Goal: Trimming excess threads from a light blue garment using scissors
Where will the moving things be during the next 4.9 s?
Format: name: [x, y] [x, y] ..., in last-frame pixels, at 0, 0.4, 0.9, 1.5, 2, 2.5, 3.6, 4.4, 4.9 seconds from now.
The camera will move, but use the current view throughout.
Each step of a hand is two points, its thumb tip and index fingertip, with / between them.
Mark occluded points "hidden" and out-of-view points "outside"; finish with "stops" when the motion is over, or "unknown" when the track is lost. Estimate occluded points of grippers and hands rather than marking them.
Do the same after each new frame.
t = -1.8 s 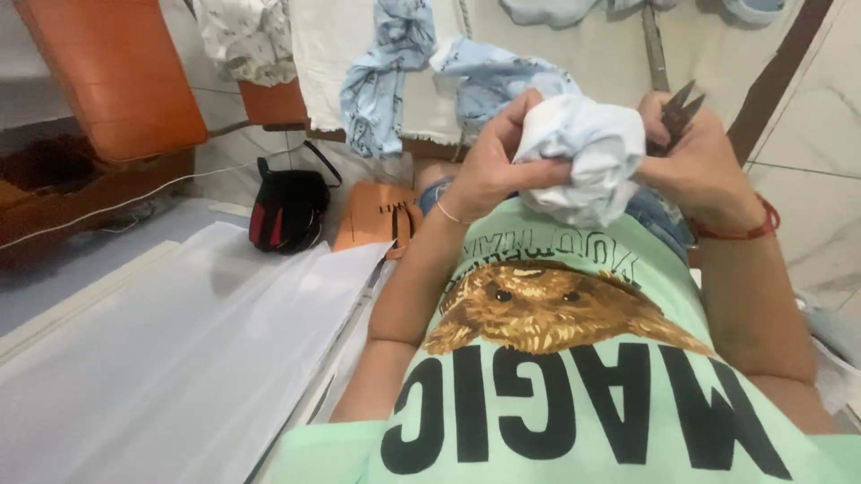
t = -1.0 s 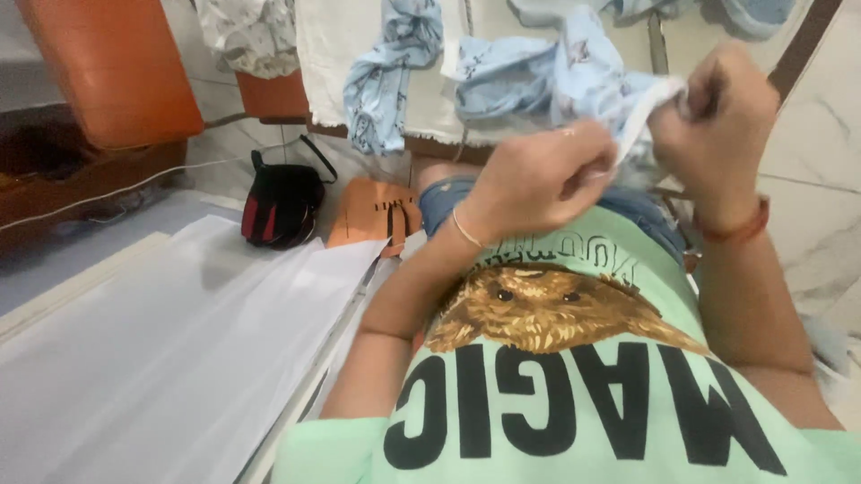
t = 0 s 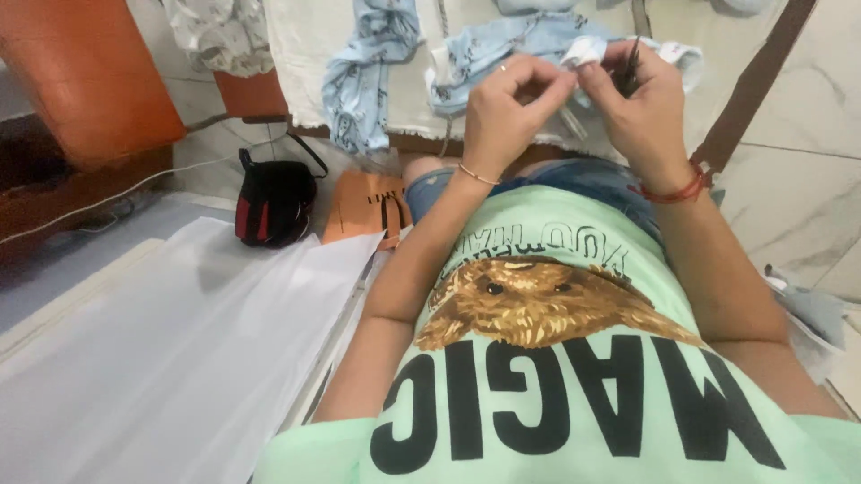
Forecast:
light blue printed garment with white cuffs: [545, 43] [546, 45] [552, 45] [547, 57] [553, 65] [561, 62] [564, 59] [557, 63] [519, 47]
small dark thread snips: [630, 70] [613, 82] [653, 75] [662, 84] [633, 83] [623, 113] [645, 107] [637, 141] [643, 80]
left hand: [570, 81]/[563, 90] [573, 95]/[569, 88] [555, 74]/[561, 66] [570, 93]/[599, 72] [573, 109]/[564, 128] [583, 104]/[575, 124] [591, 101]/[585, 119] [574, 158]/[575, 153] [385, 13]/[376, 20]
right hand: [585, 65]/[591, 70] [555, 97]/[588, 64] [593, 81]/[593, 79] [616, 93]/[607, 108] [645, 100]/[632, 65] [623, 125]/[630, 131] [639, 123]/[651, 130] [589, 177]/[601, 152] [616, 89]/[638, 90]

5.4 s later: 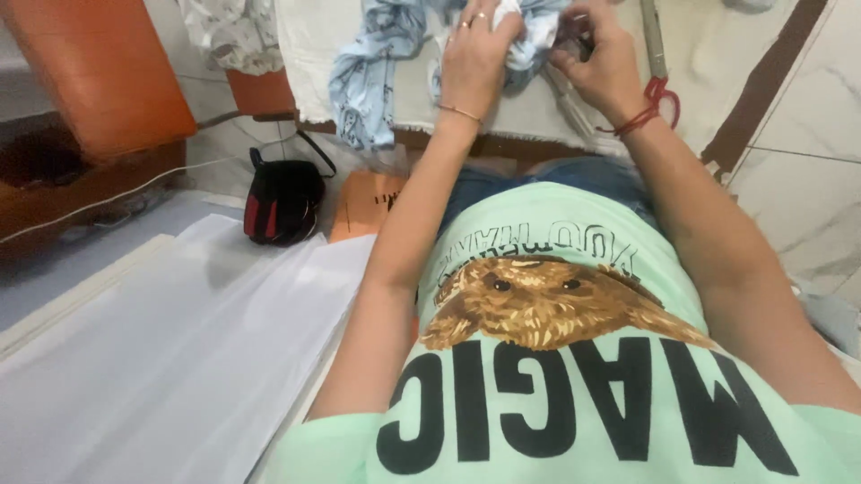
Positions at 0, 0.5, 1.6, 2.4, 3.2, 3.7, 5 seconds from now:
light blue printed garment with white cuffs: [522, 34] [472, 31] [547, 65] [533, 53] [541, 42] [536, 44] [516, 57]
small dark thread snips: [579, 35] [584, 27] [633, 54] [643, 77] [606, 70] [625, 71] hidden
left hand: [505, 33]/[508, 33] [531, 40]/[521, 41] [535, 70]/[536, 81] [568, 77]/[552, 39] [567, 77]/[560, 40] [567, 74]/[556, 41] [456, 53]/[459, 38]
right hand: [553, 54]/[564, 18] [544, 34]/[553, 27] [599, 89]/[602, 96] [562, 85]/[586, 59] [622, 63]/[610, 105] [624, 77]/[627, 90] outside/[724, 8]

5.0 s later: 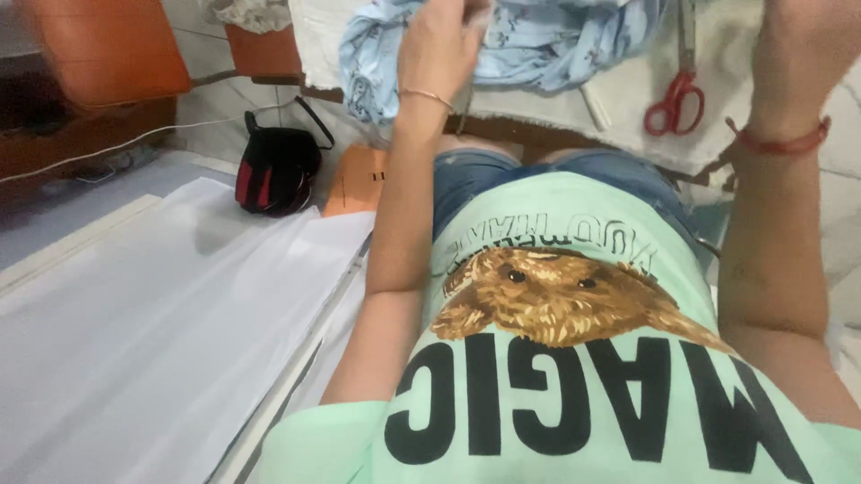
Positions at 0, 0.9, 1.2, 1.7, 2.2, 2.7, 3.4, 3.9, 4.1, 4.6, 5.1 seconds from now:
light blue printed garment with white cuffs: [545, 40] [601, 13] [610, 23] [612, 30] [607, 42] [611, 39] [608, 44] [609, 38] [616, 37] [620, 41] [626, 56]
small dark thread snips: hidden [680, 30] [692, 44] [673, 103] [664, 111] [680, 122] [642, 104] [658, 91] [674, 110] [662, 91] [669, 99]
left hand: [482, 31]/[487, 15] [592, 78]/[578, 27] [602, 76]/[594, 57] [579, 74]/[569, 74] [587, 94]/[564, 102] [598, 97]/[572, 109] [596, 90]/[571, 107] [601, 88]/[572, 105] [601, 86]/[588, 78] [589, 80]/[593, 84] [596, 69]/[598, 92]
right hand: outside/[769, 6] [604, 24]/[631, 27] [631, 35]/[632, 39] [616, 99]/[620, 99] [643, 115]/[638, 96] [628, 99]/[629, 101] [638, 116]/[643, 110] [664, 98]/[658, 115] [619, 129]/[656, 101] [635, 101]/[634, 89] [644, 94]/[633, 119]

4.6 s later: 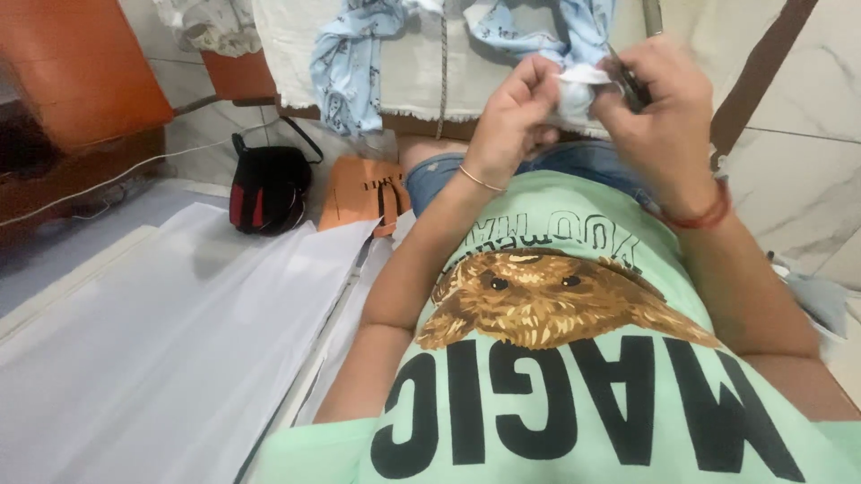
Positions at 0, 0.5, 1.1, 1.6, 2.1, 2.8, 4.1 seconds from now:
light blue printed garment with white cuffs: [581, 38] [586, 54] [590, 46] [586, 41] [589, 51] stops
small dark thread snips: [628, 83] [633, 93] [650, 88] [639, 102] [672, 68] [617, 97] [781, 22]
left hand: [555, 79]/[560, 83] [558, 69]/[564, 91] [568, 89]/[583, 80] [588, 114]/[594, 87] [574, 93]/[592, 83] [579, 96]/[598, 91] [566, 91]/[563, 88]
right hand: [603, 96]/[600, 84] [608, 90]/[600, 115] [584, 106]/[620, 77] [640, 80]/[612, 88] [664, 92]/[661, 72] [620, 109]/[634, 113] [747, 7]/[728, 25]

